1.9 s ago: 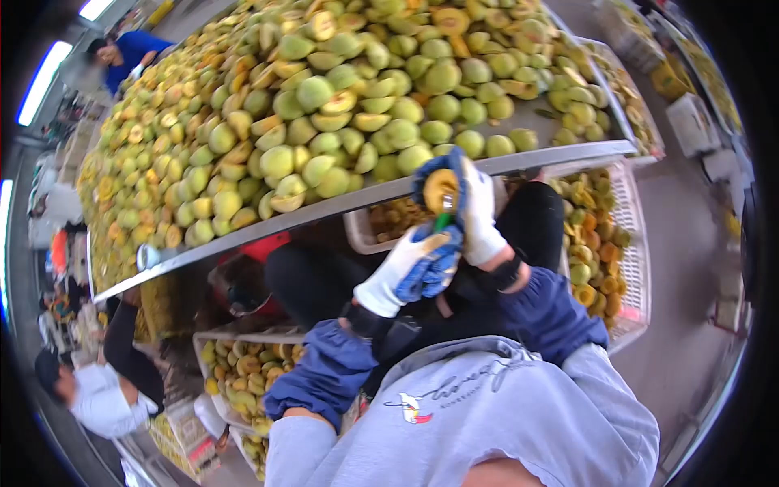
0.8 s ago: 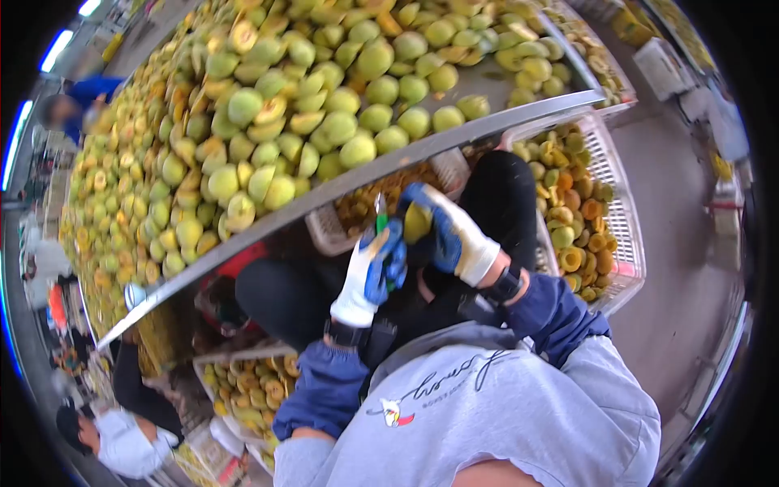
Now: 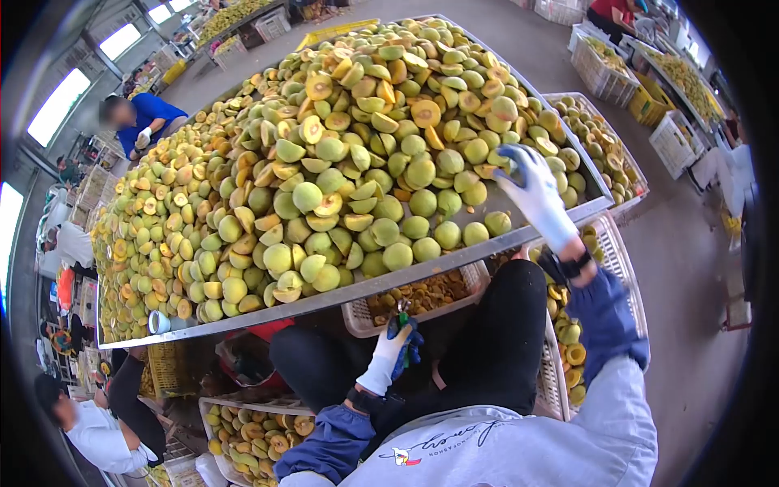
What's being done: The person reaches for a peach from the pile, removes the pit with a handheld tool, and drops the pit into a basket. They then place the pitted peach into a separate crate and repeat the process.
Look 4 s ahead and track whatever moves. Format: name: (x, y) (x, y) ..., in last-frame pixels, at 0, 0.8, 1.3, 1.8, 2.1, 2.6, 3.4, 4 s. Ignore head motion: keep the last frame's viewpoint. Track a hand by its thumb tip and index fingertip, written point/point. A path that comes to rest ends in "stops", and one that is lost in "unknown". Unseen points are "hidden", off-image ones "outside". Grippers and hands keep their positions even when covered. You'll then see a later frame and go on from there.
green-handled pitting tool: (402, 318) (397, 330) (383, 335) (363, 319) (402, 314) (417, 314) (415, 317) (406, 321)
peach half: hidden hidden (387, 293) (403, 308) (413, 288) (422, 301) (418, 299) (405, 299)
left hand: (411, 325)/(414, 324) (408, 342)/(410, 340) (397, 347)/(399, 345) (377, 334)/(376, 328) (408, 336)/(394, 315) (420, 337)/(404, 313) (427, 339)/(420, 333) (419, 342)/(416, 331)
right hand: (502, 177)/(509, 153) (400, 44)/(409, 17) (399, 295)/(387, 276) (401, 314)/(398, 282) (429, 270)/(405, 258) (441, 278)/(416, 278) (428, 272)/(409, 281) (416, 269)/(398, 282)

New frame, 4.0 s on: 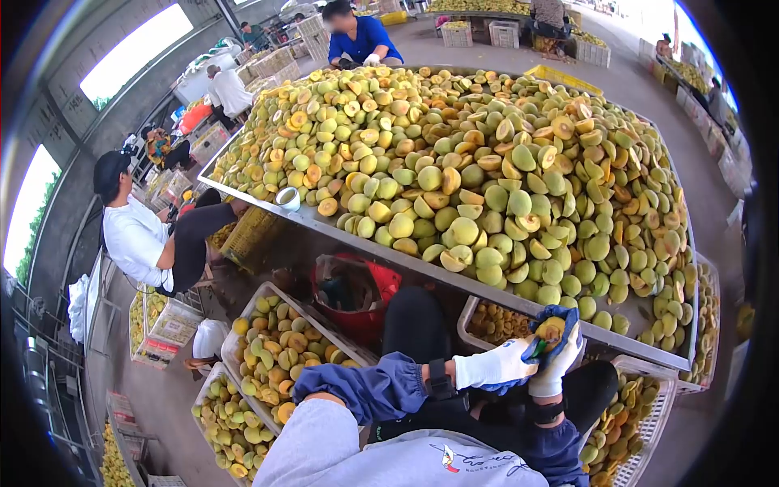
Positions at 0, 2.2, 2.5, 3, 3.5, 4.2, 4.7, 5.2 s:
green-handled pitting tool: (540, 346) (534, 317) (547, 346) (545, 365) (520, 349) (503, 341) (502, 346) (548, 344)
peach half: (550, 330) (559, 325) (563, 339) (561, 351) (625, 407) hidden hidden hidden
peach half: hidden hidden hidden hidden hidden (561, 146) (604, 265) (577, 351)
left hand: (539, 368)/(539, 359) (534, 339)/(534, 327) (541, 361)/(547, 339) (539, 382)/(545, 369) (525, 352)/(521, 359) (508, 348)/(507, 351) (506, 356)/(507, 351) (545, 366)/(544, 343)
right hand: (574, 313)/(555, 314) (573, 317)/(563, 301) (586, 321)/(569, 315) (582, 336)/(565, 334) (635, 388)/(628, 388) (558, 161)/(559, 142) (610, 253)/(604, 248) (583, 344)/(578, 335)

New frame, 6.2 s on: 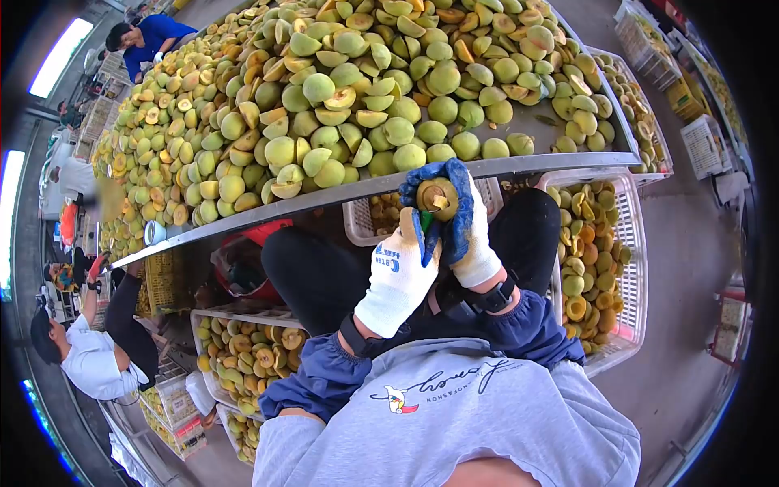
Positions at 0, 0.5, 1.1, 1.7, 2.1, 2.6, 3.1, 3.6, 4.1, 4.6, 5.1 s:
green-handled pitting tool: (427, 217) (429, 227) (423, 226) (420, 209) (431, 215) (435, 213) (436, 214) (433, 249) (417, 216) (428, 226) (439, 236)
peach half: (438, 198) (429, 209) (424, 208) (427, 187) (435, 191) (443, 191) (436, 190) (437, 231) (425, 206) (434, 212) (447, 220)
left hand: (434, 243)/(414, 212) (432, 252)/(415, 223) (436, 252)/(428, 228) (432, 232)/(422, 217) (441, 242)/(437, 229) (451, 231)/(446, 235) (448, 239)/(447, 227) (442, 265)/(444, 269) (421, 222)/(426, 230) (407, 207)/(412, 220) (439, 252)/(430, 226)
right hand: (459, 167)/(431, 173) (433, 169)/(416, 198) (440, 166)/(418, 192) (446, 140)/(420, 161) (455, 148)/(435, 167) (464, 150)/(435, 171) (441, 149)/(428, 161) (446, 197)/(432, 215) (440, 189)/(420, 198) (458, 193)/(451, 187) (457, 195)/(440, 203)

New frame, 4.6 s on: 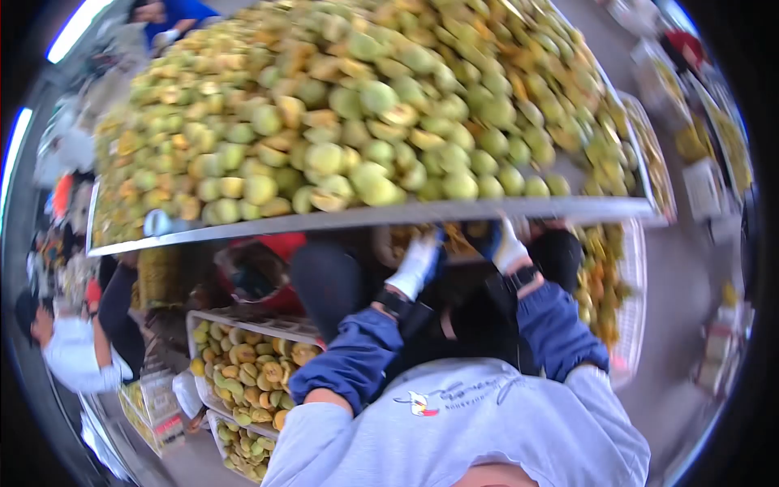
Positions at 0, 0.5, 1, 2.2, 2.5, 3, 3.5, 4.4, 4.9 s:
green-handled pitting tool: (467, 255) (478, 267) (461, 258) (435, 236) (454, 256) (510, 244) (511, 259) (501, 274) (498, 270)
peach half: (470, 242) (487, 252) (472, 237) hidden hidden hidden hidden hidden hidden
peach half: hidden hidden hidden (477, 23) (514, 73) (518, 222) (526, 243) (522, 263) (521, 260)
left hand: (443, 233)/(445, 246) (477, 282)/(471, 256) (461, 262)/(465, 269) (444, 240)/(445, 240) (458, 264)/(460, 265) (514, 267)/(507, 249) (509, 287)/(508, 254) (496, 297)/(495, 262) (488, 297)/(490, 276)
right hand: (490, 224)/(481, 217) (499, 229)/(482, 235) (480, 213)/(463, 220) (471, 31)/(480, 16) (520, 91)/(512, 64) (518, 238)/(526, 199) (554, 234)/(525, 215) (547, 238)/(528, 227) (546, 234)/(527, 234)

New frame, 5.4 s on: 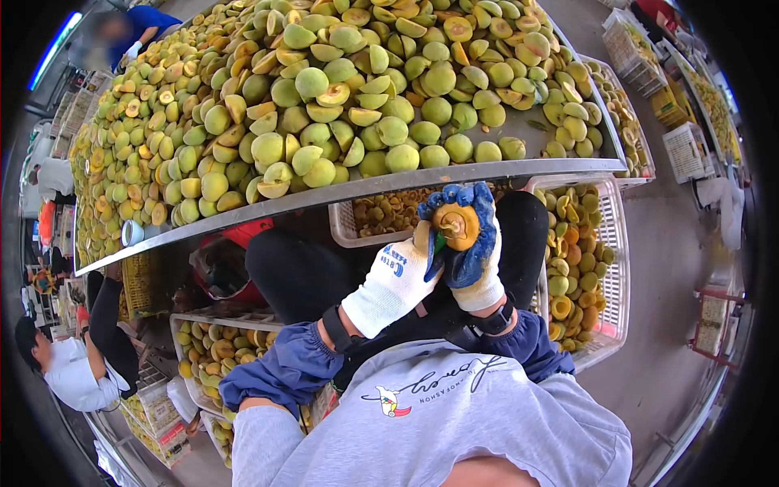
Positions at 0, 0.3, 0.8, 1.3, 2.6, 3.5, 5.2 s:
green-handled pitting tool: (439, 239) (438, 239) (426, 230) (426, 236) (426, 228) (433, 227) (436, 227)
peach half: (456, 225) (454, 227) (438, 218) (436, 224) (438, 213) (442, 209) (443, 206)
left hand: (438, 265)/(430, 228) (438, 265)/(430, 223) (425, 258)/(419, 235) (420, 261)/(416, 225) (422, 259)/(418, 222) (432, 263)/(437, 243) (438, 252)/(439, 234)
right hand: (483, 200)/(464, 195) (483, 199)/(462, 204) (439, 206)/(424, 197) (451, 189)/(432, 192) (453, 178)/(431, 181) (464, 171)/(440, 184) (473, 176)/(445, 183)

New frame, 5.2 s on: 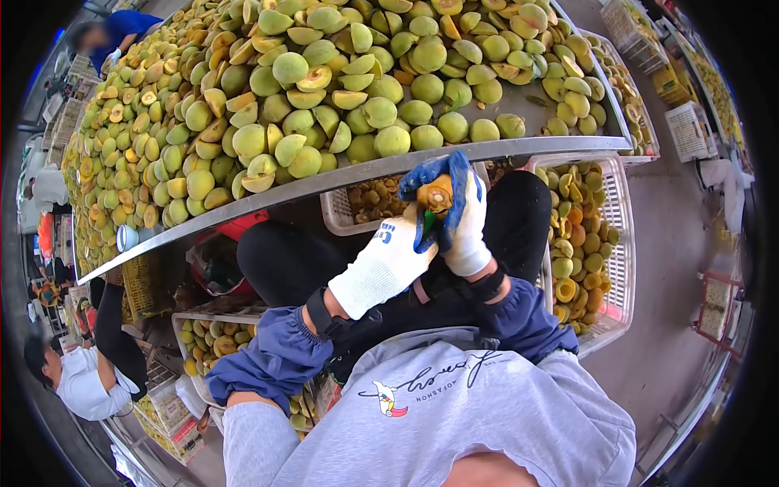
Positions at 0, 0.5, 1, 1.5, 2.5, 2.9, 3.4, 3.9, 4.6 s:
green-handled pitting tool: (430, 215) (427, 218) (420, 241) (406, 215) (407, 213) (442, 233) (419, 226) (380, 206) (388, 202)
peach half: (436, 194) (428, 194) (421, 223) (428, 197) (453, 207) (457, 215) (422, 206) hidden hidden
left hand: (433, 242)/(432, 223) (440, 235)/(435, 241) (429, 253)/(426, 261) (408, 222)/(410, 231) (418, 226)/(409, 215) (439, 253)/(435, 223) (417, 244)/(418, 219) (392, 202)/(392, 207) (400, 212)/(397, 214)
right hand: (468, 160)/(437, 167) (445, 160)/(424, 166) (426, 184)/(408, 211) (444, 172)/(427, 174) (435, 221)/(445, 190) (468, 194)/(451, 193) (427, 185)/(410, 193) (432, 163)/(418, 168) (550, 67)/(557, 49)

